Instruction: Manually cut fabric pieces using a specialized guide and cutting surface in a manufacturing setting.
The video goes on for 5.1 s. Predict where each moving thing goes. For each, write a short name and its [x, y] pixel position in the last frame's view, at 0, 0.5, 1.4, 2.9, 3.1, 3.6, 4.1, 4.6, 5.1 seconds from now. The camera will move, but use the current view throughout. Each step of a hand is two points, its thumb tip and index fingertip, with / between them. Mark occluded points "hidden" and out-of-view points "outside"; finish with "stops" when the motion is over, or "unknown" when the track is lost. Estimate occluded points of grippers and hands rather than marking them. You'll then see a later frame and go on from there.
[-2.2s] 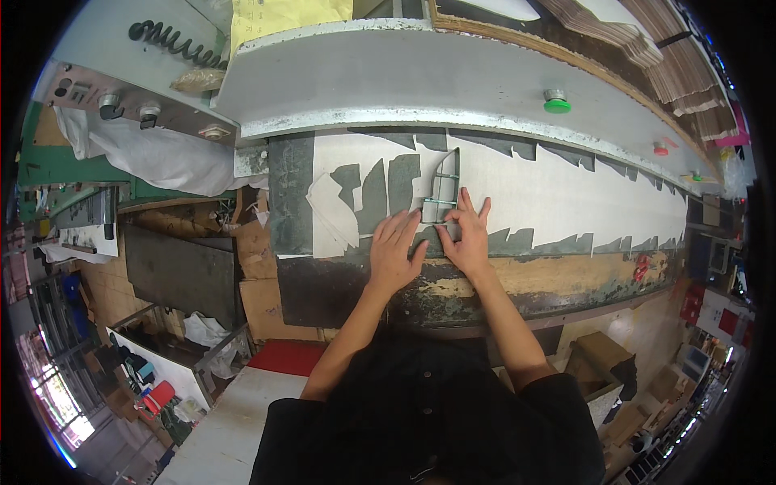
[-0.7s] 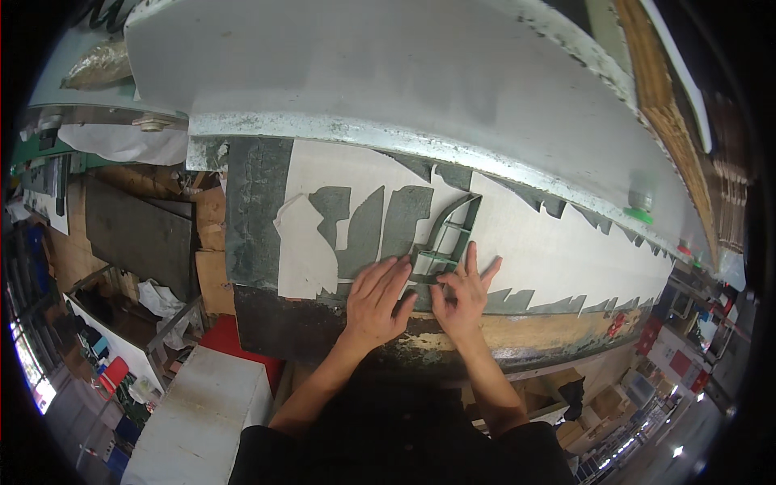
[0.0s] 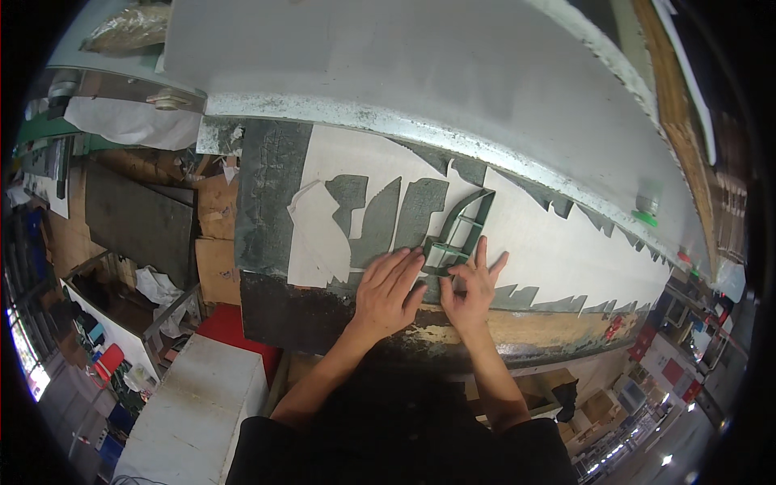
green metal cutting die: [460, 235] [456, 200] hidden [466, 322] [488, 240] [478, 218] [477, 213] [486, 207] hidden
worn sliding press table with cutting mat: [473, 306] [479, 272] [515, 241] [504, 320] [504, 320] [504, 320] [504, 320] [504, 320] [518, 263]
white cut fabric piece: hidden hidden hidden [457, 347] [401, 345] [382, 355] stops
left hand: [422, 284]/[420, 254] [419, 353]/[421, 332] [424, 320]/[431, 305] [406, 262]/[410, 250] [382, 226]/[362, 196] [452, 288]/[455, 247] [454, 287]/[454, 242] [458, 290]/[454, 249] [438, 327]/[435, 306]
right hand: [445, 275]/[452, 272] [520, 239]/[521, 250] [458, 317]/[468, 305] [474, 307]/[450, 305] [474, 240]/[482, 232] [457, 258]/[476, 227] [457, 252]/[478, 222] [478, 241]/[501, 216] [494, 276]/[502, 275]

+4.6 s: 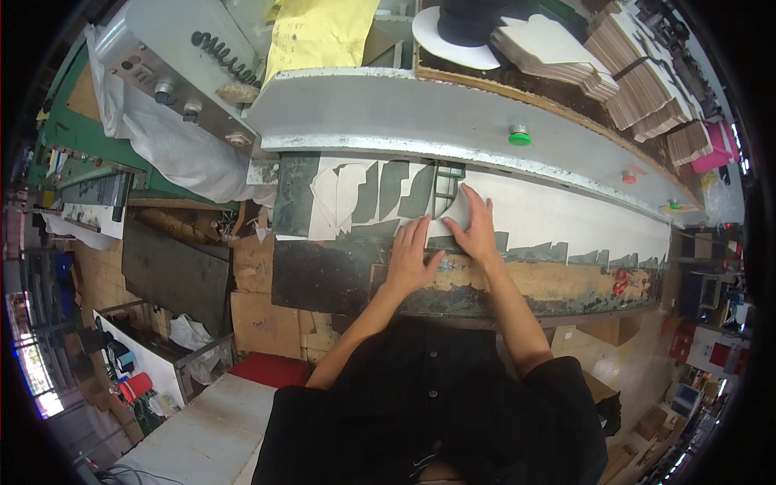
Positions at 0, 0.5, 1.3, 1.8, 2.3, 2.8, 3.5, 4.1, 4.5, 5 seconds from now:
green metal cutting die: [446, 188] hidden hidden [452, 206] [465, 228] [466, 219] [469, 215] [469, 198] [469, 188] [468, 173]
worn sliding press table with cutting mat: [479, 258] [475, 214] [480, 220] [479, 275] [479, 275] [479, 275] [479, 275] [476, 212] [491, 213] [485, 222]
left hand: [442, 255]/[429, 221] [432, 289]/[426, 270] [433, 291]/[424, 275] [442, 271]/[427, 227] [439, 250]/[428, 229] [453, 270]/[447, 231] [454, 265]/[450, 226] [432, 289]/[427, 269] [431, 286]/[425, 269] [427, 296]/[423, 277]
right hand: [448, 215]/[460, 191] [462, 231]/[473, 236] [453, 293]/[464, 277] [445, 215]/[460, 190] [475, 246]/[468, 224] [464, 252]/[476, 227] [465, 245]/[480, 222] [472, 213]/[482, 218] [464, 289]/[475, 272] [466, 298]/[474, 282]

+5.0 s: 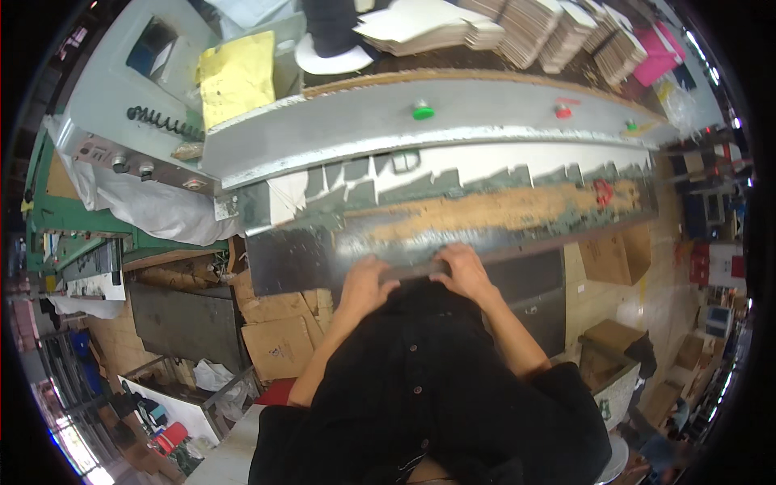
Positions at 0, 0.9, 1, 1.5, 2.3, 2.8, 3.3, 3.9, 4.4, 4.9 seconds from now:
green metal cutting die: [405, 159] [454, 248] [447, 263] [439, 196] [437, 193] [438, 198] [439, 200] [438, 192] [436, 188] [436, 184]
long white fabric sheet: [443, 162] [443, 162] [443, 162] [443, 162] [443, 162] [443, 162] [443, 162] [476, 182] [481, 190] [479, 188]
worn sliding press table with cutting mat: [436, 200] [462, 251] stops
white cut fabric piece: hidden [442, 233] [425, 239] [346, 222] stops
left hand: [395, 282]/[387, 266] [441, 255]/[433, 236] [413, 243]/[410, 234] [421, 241]/[400, 213] [444, 246]/[424, 212] [446, 257]/[426, 224] [443, 260]/[426, 231] [430, 238]/[426, 219] [427, 228]/[422, 210] [428, 229]/[421, 205]
right hand: [435, 276]/[438, 259] [455, 261]/[443, 259] [453, 255]/[438, 257] [440, 225]/[442, 201] [434, 230]/[439, 200] [439, 240]/[441, 213] [440, 246]/[443, 222] [472, 220]/[470, 192] [466, 192]/[473, 149] [453, 230]/[449, 198]

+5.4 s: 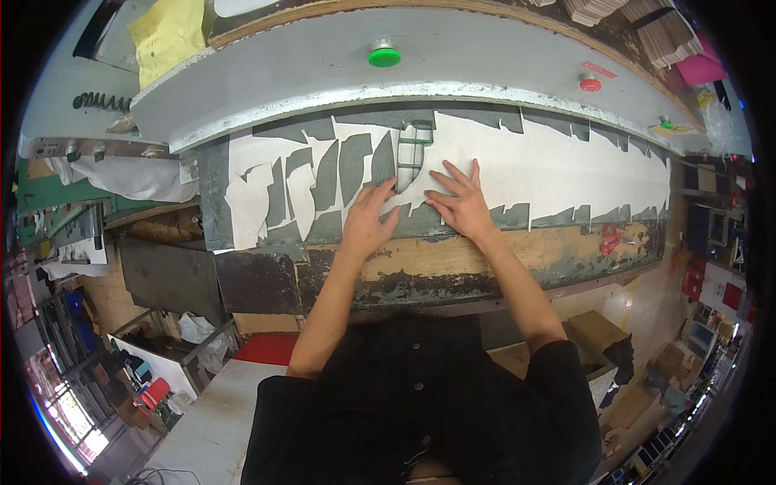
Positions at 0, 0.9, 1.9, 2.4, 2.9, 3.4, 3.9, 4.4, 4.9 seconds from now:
green metal cutting die: [412, 154] [410, 162] [407, 157] [408, 158] [407, 158] [379, 167] [391, 164] [402, 161] [411, 159]
worn sliding press table with cutting mat: [443, 236] [443, 236] [443, 236] [443, 236] [443, 236] [436, 224] [420, 229] [435, 232] [436, 259]
left hand: [397, 208]/[395, 178] [404, 210]/[397, 190] [402, 218]/[399, 199] [400, 221]/[398, 202] [402, 214]/[398, 195] [399, 310]/[393, 289] [394, 299]/[389, 283] [393, 287]/[385, 272] [415, 243]/[389, 199]
right hand: [429, 203]/[426, 193] [418, 202]/[422, 173] [421, 213]/[428, 186] [418, 216]/[424, 189] [421, 211]/[427, 183] [373, 169]/[396, 168] [430, 286]/[442, 276] [433, 286]/[440, 272] [400, 182]/[431, 148]

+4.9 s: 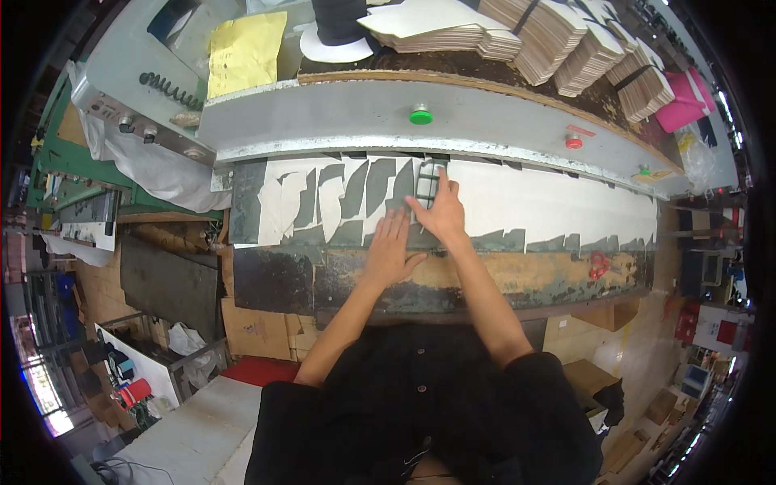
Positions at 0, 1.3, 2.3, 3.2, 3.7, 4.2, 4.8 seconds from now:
green metal cutting die: [427, 184] [450, 207] [452, 189] [452, 189] [452, 189] [459, 205] [481, 247]
worn sliding press table with cutting mat: [443, 251] [443, 251] [453, 250] [449, 215] [441, 227] [450, 245] [450, 245]
left hand: [424, 255]/[406, 217] [443, 263]/[434, 227] [436, 200]/[424, 182] [403, 288]/[398, 270] [411, 284]/[403, 265] [443, 260]/[431, 225] [366, 216]/[354, 207]
right hand: [415, 205]/[441, 180] [445, 243]/[457, 235] [444, 289]/[454, 273] [456, 288]/[468, 273] [467, 279]/[469, 267] [471, 223]/[480, 204] [481, 236]/[477, 237]

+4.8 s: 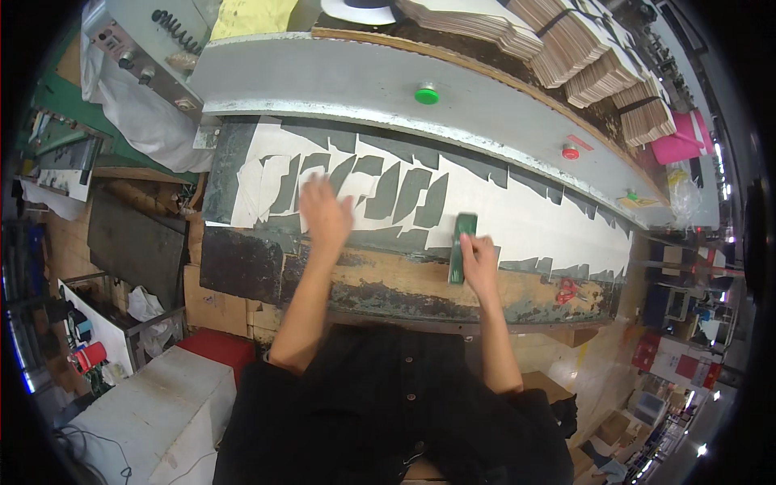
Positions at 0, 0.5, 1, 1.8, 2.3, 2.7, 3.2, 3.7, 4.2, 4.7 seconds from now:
green metal cutting die: [462, 247] [472, 209] [474, 205] [474, 205] [474, 205] [474, 205] [474, 205] [470, 196] stops
left hand: [346, 196]/[336, 185] [368, 401]/[364, 386] [379, 388]/[373, 385] [341, 425]/[336, 418] [416, 353]/[425, 346] [415, 460]/[438, 453] [434, 305]/[431, 291] [438, 239]/[439, 201] [446, 245]/[443, 210] [448, 247]/[447, 212]
right hand: [463, 237]/[458, 238] [448, 236]/[462, 213] [478, 317]/[483, 311] [511, 413]/[512, 410] [438, 363]/[443, 354] [454, 450]/[434, 429] [489, 296]/[488, 286] [445, 224]/[461, 196] [442, 230]/[457, 204] [447, 233]/[462, 206]

